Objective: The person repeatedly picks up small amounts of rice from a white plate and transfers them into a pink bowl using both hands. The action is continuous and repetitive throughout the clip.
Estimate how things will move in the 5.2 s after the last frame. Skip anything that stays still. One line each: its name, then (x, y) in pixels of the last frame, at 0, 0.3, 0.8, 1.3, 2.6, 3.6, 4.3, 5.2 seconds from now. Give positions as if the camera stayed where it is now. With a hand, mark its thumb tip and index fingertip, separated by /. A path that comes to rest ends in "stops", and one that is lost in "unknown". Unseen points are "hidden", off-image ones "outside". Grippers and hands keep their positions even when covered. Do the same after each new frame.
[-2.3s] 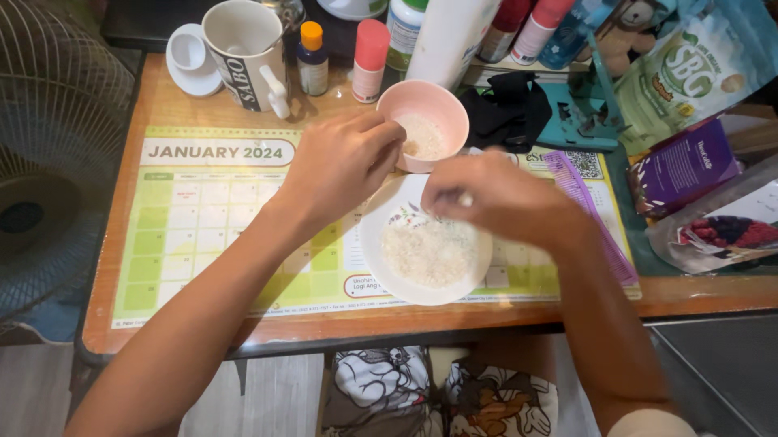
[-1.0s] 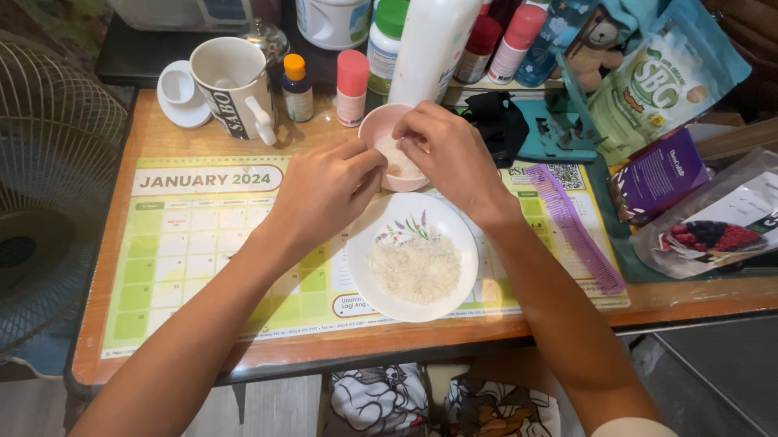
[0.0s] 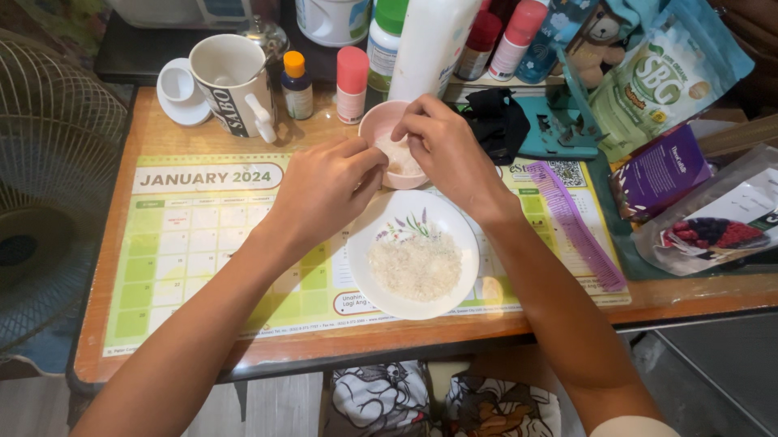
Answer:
pinch of white rice: hidden hidden hidden hidden (419, 180) (401, 136) (402, 136) (401, 145)
right hand: (411, 140)/(399, 136) (413, 142)/(398, 137) (452, 184)/(445, 171) (453, 252)/(426, 224) (422, 185)/(423, 175) (408, 142)/(399, 131) (411, 140)/(401, 129) (403, 149)/(400, 138)

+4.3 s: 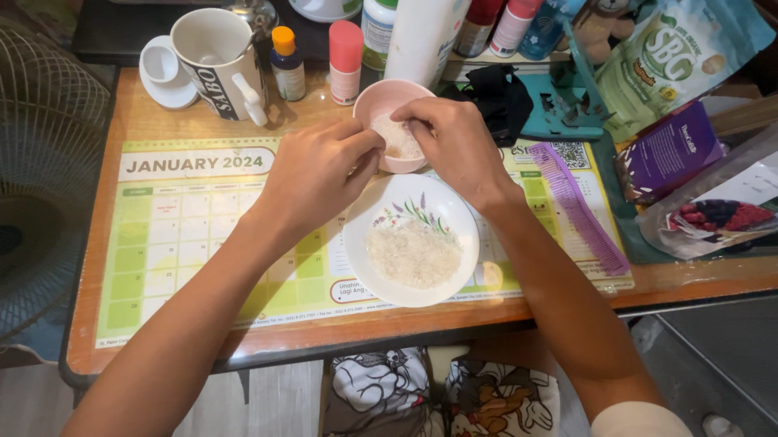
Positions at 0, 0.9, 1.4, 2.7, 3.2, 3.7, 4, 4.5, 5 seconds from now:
pinch of white rice: hidden hidden hidden hidden hidden hidden (417, 234) (424, 231) (405, 106)
left hand: (375, 157)/(373, 152) (375, 159)/(374, 155) (375, 159)/(372, 154) (376, 161)/(368, 160) (374, 156)/(366, 156) (374, 155)/(366, 156) (374, 156)/(364, 157) (374, 156)/(367, 157) (375, 149)/(377, 134)
right hand: (408, 123)/(398, 111) (400, 133)/(397, 121) (402, 129)/(397, 116) (404, 124)/(392, 116) (449, 215)/(430, 189) (439, 255)/(417, 229) (431, 244)/(422, 232) (430, 235)/(426, 225) (409, 109)/(406, 96)

